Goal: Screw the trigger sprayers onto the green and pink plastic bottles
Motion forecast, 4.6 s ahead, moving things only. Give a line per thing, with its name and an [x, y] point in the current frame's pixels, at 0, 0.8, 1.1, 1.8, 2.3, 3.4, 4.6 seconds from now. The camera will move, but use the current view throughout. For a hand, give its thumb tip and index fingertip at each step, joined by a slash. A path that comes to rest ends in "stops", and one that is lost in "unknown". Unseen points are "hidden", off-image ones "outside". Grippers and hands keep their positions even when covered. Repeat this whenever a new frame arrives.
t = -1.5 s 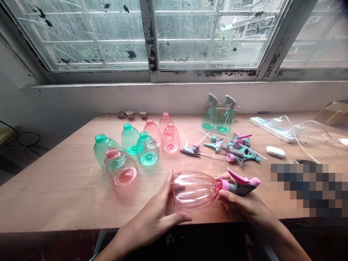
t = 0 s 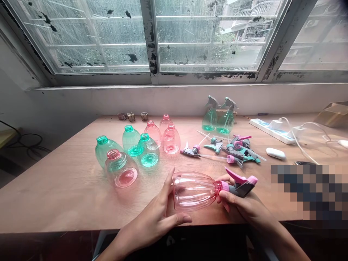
right hand: [219, 189]/[216, 187] [220, 189]/[218, 201] [219, 188]/[217, 199] [219, 188]/[218, 201] [220, 190]/[214, 186] [219, 189]/[216, 193] [220, 189]/[216, 190]

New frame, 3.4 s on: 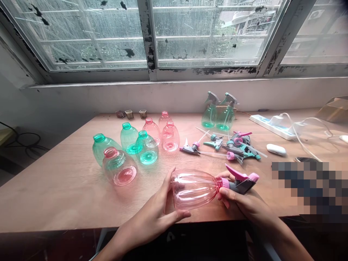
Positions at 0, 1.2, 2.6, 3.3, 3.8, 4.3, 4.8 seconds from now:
right hand: [219, 186]/[215, 190] [219, 186]/[215, 187] [219, 186]/[215, 186] [219, 186]/[215, 185] [219, 186]/[215, 187] [219, 185]/[216, 186] [221, 182]/[217, 181]

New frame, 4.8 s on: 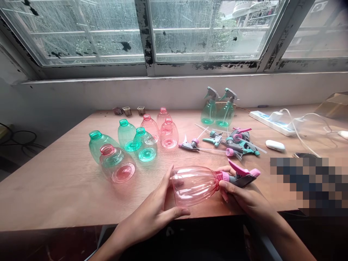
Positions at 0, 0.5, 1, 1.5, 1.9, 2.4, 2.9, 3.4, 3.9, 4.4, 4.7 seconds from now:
left hand: [185, 208]/[173, 166] [186, 208]/[171, 163] [179, 201]/[170, 163] [179, 201]/[170, 163] [184, 206]/[170, 165] [183, 205]/[169, 163] [183, 204]/[169, 162] [185, 206]/[170, 165] [182, 207]/[170, 163] [185, 207]/[170, 164] [186, 208]/[172, 165]
right hand: [220, 178]/[215, 178] [218, 180]/[215, 180] [220, 178]/[215, 177] [219, 180]/[215, 181] [218, 183]/[219, 193] [217, 183]/[219, 194] [217, 182]/[217, 192] [217, 182]/[218, 192] [217, 182]/[218, 192] [217, 182]/[217, 190] [218, 182]/[216, 180]

